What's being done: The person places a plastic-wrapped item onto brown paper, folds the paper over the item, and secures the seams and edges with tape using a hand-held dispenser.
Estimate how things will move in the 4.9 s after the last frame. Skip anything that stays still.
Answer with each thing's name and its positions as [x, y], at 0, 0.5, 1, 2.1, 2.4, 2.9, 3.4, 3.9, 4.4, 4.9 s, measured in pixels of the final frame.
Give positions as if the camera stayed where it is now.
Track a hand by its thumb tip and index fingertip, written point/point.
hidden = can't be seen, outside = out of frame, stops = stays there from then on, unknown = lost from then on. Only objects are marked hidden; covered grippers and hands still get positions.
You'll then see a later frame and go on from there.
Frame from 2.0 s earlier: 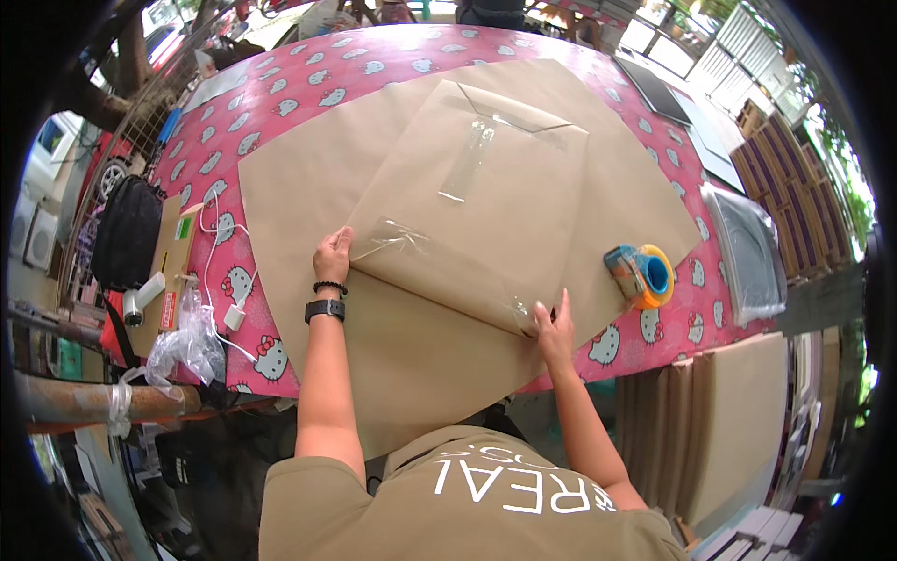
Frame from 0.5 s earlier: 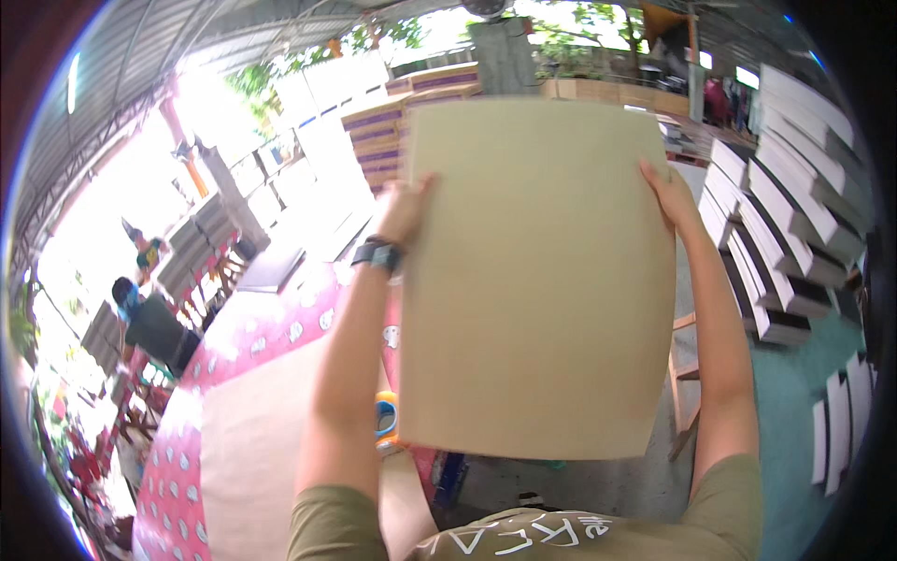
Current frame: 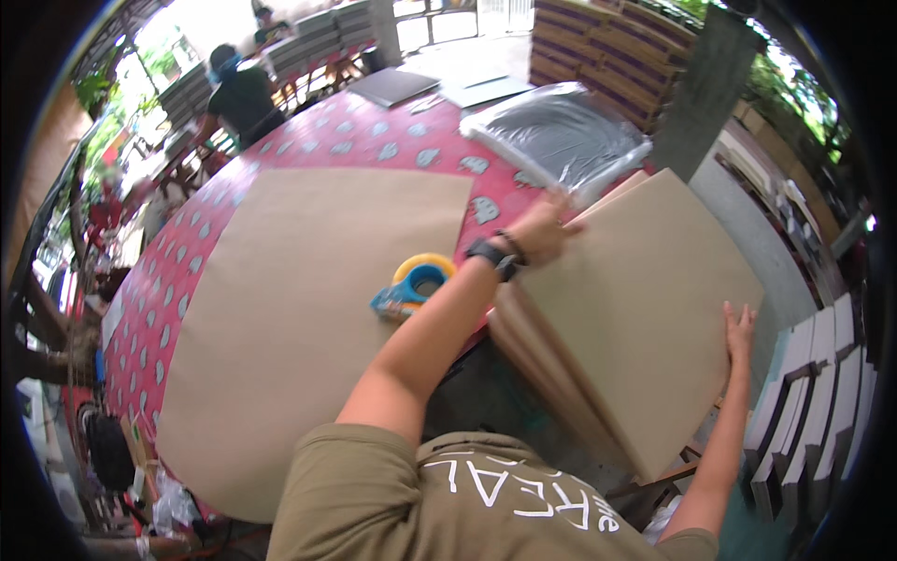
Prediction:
taped brown paper parcel: [648, 309] [671, 287] stops
large brown paper sheet: [301, 309] [298, 304] [269, 276] [283, 237] [323, 248] [344, 287] stops
blue and orange tape dispenser: [418, 285] [432, 286] [452, 230] [452, 152] [435, 165] [438, 242] [473, 225] [518, 232] [492, 251] [492, 251]
plastic-wrapped black panel bundle: [558, 137] [558, 137] [558, 137] [558, 137] [558, 137] [558, 137] [550, 135] [534, 116] [420, 176] [323, 283]
left hand: [575, 233]/[570, 202] [308, 367]/[276, 359] [291, 342]/[273, 316] [315, 308]/[309, 292] [353, 357]/[357, 348] [382, 341]/[378, 322] [461, 257]/[467, 229] [509, 273]/[518, 246] [342, 193]/[363, 197] [287, 366]/[290, 359]
right hand: [725, 305]/[747, 302] [420, 333]/[443, 299] [450, 256]/[461, 239] [448, 161]/[457, 153] [441, 185]/[456, 168] [561, 148]/[571, 165] [584, 179]/[587, 204] [533, 136]/[531, 141] [372, 227]/[372, 230] [416, 281]/[413, 290]

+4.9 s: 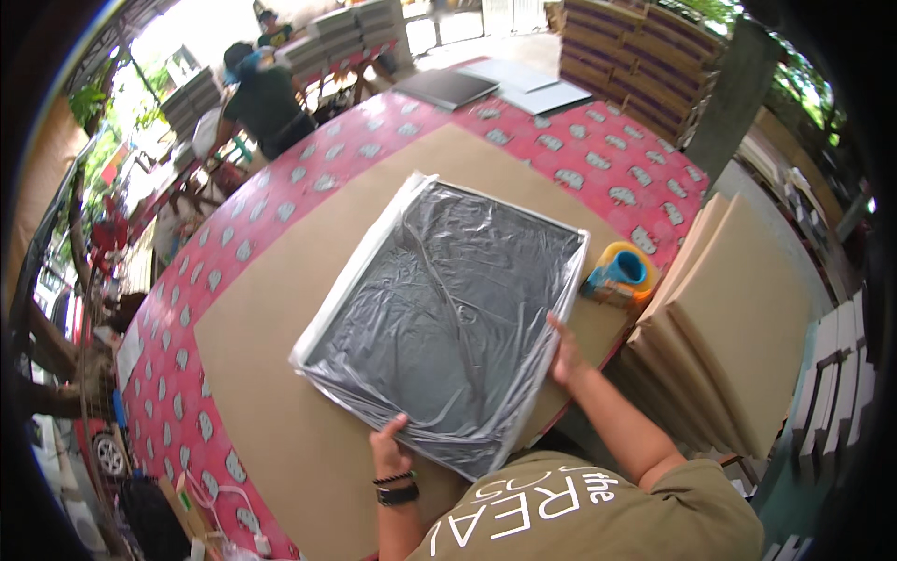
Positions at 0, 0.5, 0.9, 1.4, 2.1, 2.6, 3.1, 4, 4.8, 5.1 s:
plastic-wrapped black panel bundle: [446, 320] [431, 348] [432, 335] [372, 274] [389, 323] [267, 253] [372, 300] [386, 318] [415, 300] [253, 255]
left hand: [401, 417]/[396, 407] [398, 414]/[395, 414] [348, 306]/[344, 292] [258, 380]/[277, 358] [418, 253]/[397, 206] [273, 363]/[264, 333] [224, 455]/[167, 405] [232, 397]/[180, 357] [285, 416]/[236, 336] [185, 464]/[161, 437]
right hand: [551, 312]/[534, 318] [531, 290]/[528, 296] [520, 288]/[533, 279] [490, 305]/[507, 244] [479, 334]/[467, 271] [398, 252]/[396, 141] [290, 337]/[272, 272] [335, 356]/[295, 324] [541, 245]/[540, 216] outside

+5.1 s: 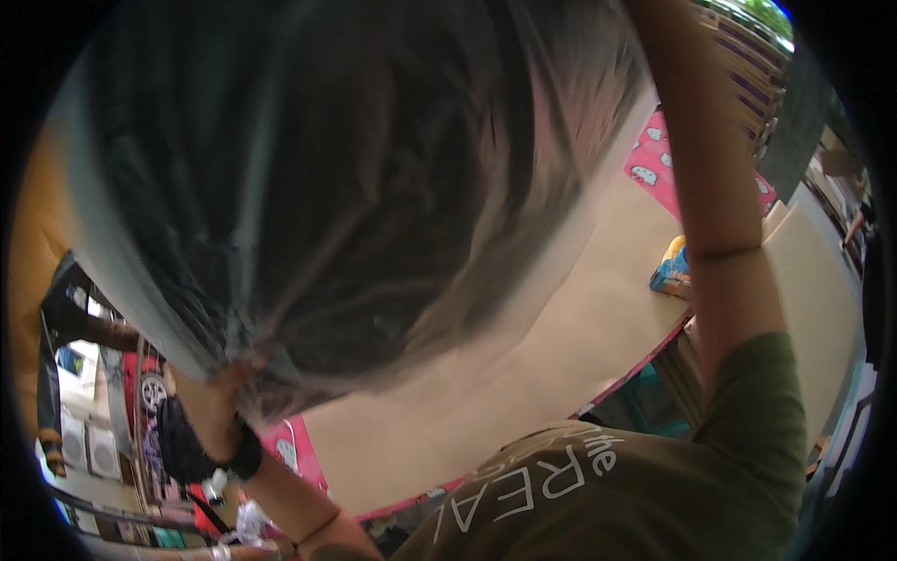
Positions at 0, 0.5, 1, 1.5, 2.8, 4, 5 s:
blue and orange tape dispenser: [673, 269] [673, 269] [673, 269] [673, 269] [673, 269] [673, 269] [663, 254]
plastic-wrapped black panel bundle: [357, 175] [378, 245] [350, 264] [344, 250] [398, 254] [455, 284] [460, 288]
left hand: [242, 357]/[224, 332] [357, 367]/[327, 336] [276, 386]/[261, 349] [157, 285]/[142, 254] [396, 398]/[333, 373] [402, 355]/[390, 362] [406, 336]/[398, 367]
right hand: outside [253, 177]/[287, 103] [265, 209]/[261, 124] [305, 200]/[249, 121] [594, 254]/[578, 208] [534, 255]/[546, 259] [648, 253]/[657, 228]

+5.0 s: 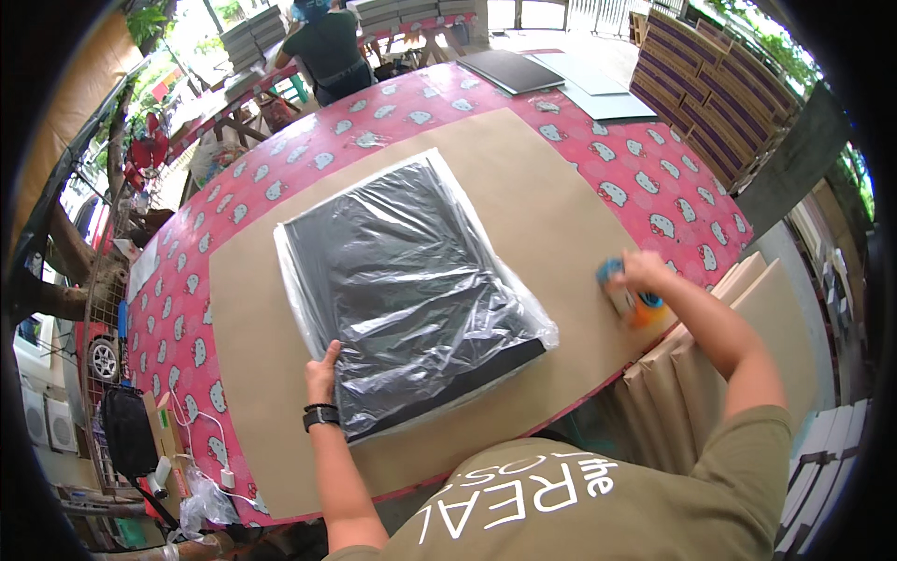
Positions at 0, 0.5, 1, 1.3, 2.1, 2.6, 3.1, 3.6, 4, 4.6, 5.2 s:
large brown paper sheet: [540, 231] [540, 231] [561, 259] [548, 249] [334, 310] [313, 325] [350, 324] [364, 346] [362, 341] [391, 373] [356, 319]
blue and orange tape dispenser: [632, 292] [648, 251] [696, 248] stops
plastic-wrapped black panel bundle: [404, 292] [413, 292] [419, 293] [409, 295] [306, 336] [275, 335] [281, 334] [284, 330] [280, 333] [292, 341] [281, 317]
left hand: [339, 339]/[332, 365] [332, 343]/[327, 374] [336, 344]/[333, 376] [338, 344]/[328, 373] [341, 330]/[334, 352] [313, 335]/[323, 357] [312, 329]/[303, 325] [316, 334]/[302, 332] [317, 339]/[301, 330] [307, 334]/[299, 338] [311, 342]/[303, 336]
right hand: [616, 287]/[632, 260] [621, 236]/[623, 220] [617, 223]/[628, 225] [619, 218]/[630, 223] [365, 340]/[367, 338] [336, 364]/[341, 362] [355, 380]/[354, 358] [472, 293]/[482, 276] [454, 234]/[460, 239] [473, 266]/[485, 267] [462, 237]/[474, 247]

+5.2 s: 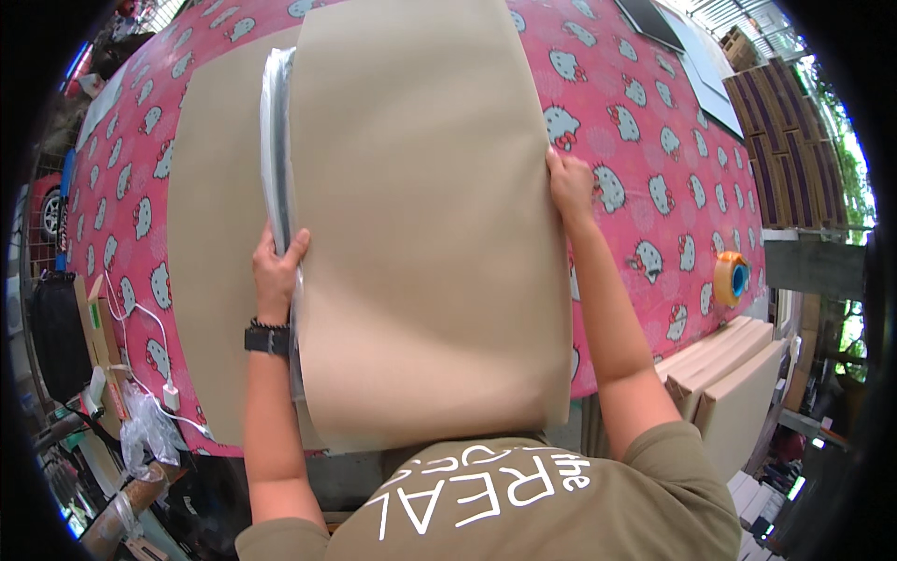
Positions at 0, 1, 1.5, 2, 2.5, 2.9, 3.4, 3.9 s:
large brown paper sheet: [399, 224] [378, 209] [368, 215] [414, 243] [404, 205] [410, 198] [405, 198] [410, 192]
plastic-wrapped black panel bundle: [279, 203] [270, 199] [281, 222] [281, 222] hidden hidden hidden hidden
left hand: [304, 230]/[290, 217] [312, 220]/[293, 199] [221, 278]/[194, 280] [302, 380]/[288, 372] [426, 309]/[417, 308] [282, 192]/[289, 180] [324, 197]/[277, 170] [269, 109]/[267, 116]
right hand: [549, 153]/[552, 168] [532, 296]/[557, 249] unknown

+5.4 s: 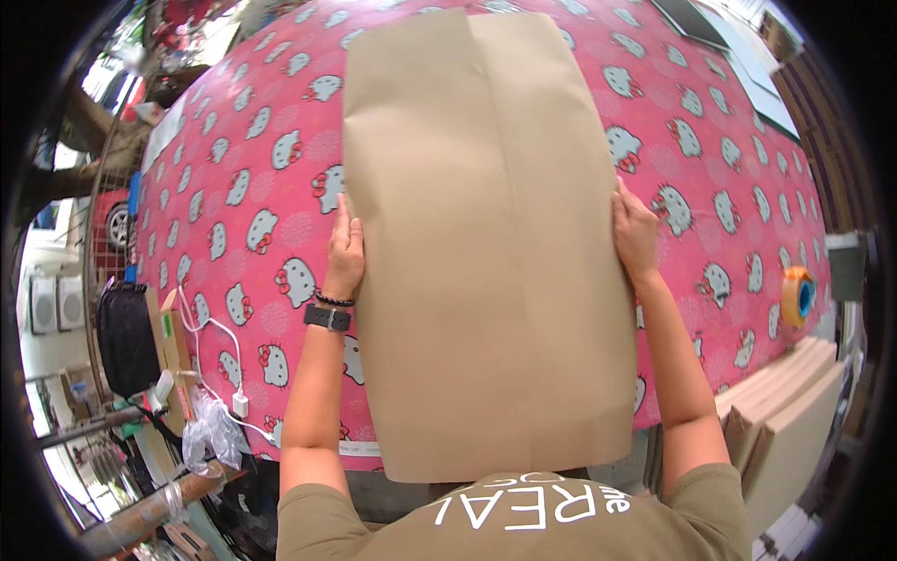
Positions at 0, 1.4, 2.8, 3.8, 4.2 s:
blue and orange tape dispenser: [798, 296] [784, 283] [519, 333] [497, 296] [496, 279]
left hand: [363, 218]/[342, 192] [435, 196]/[415, 153] [536, 221]/[529, 235] [502, 88]/[489, 77] [509, 105]/[504, 62]
right hand: [610, 196]/[615, 174] [777, 243]/[794, 234] [520, 377]/[575, 334] [518, 285]/[563, 233] [526, 255]/[567, 215]

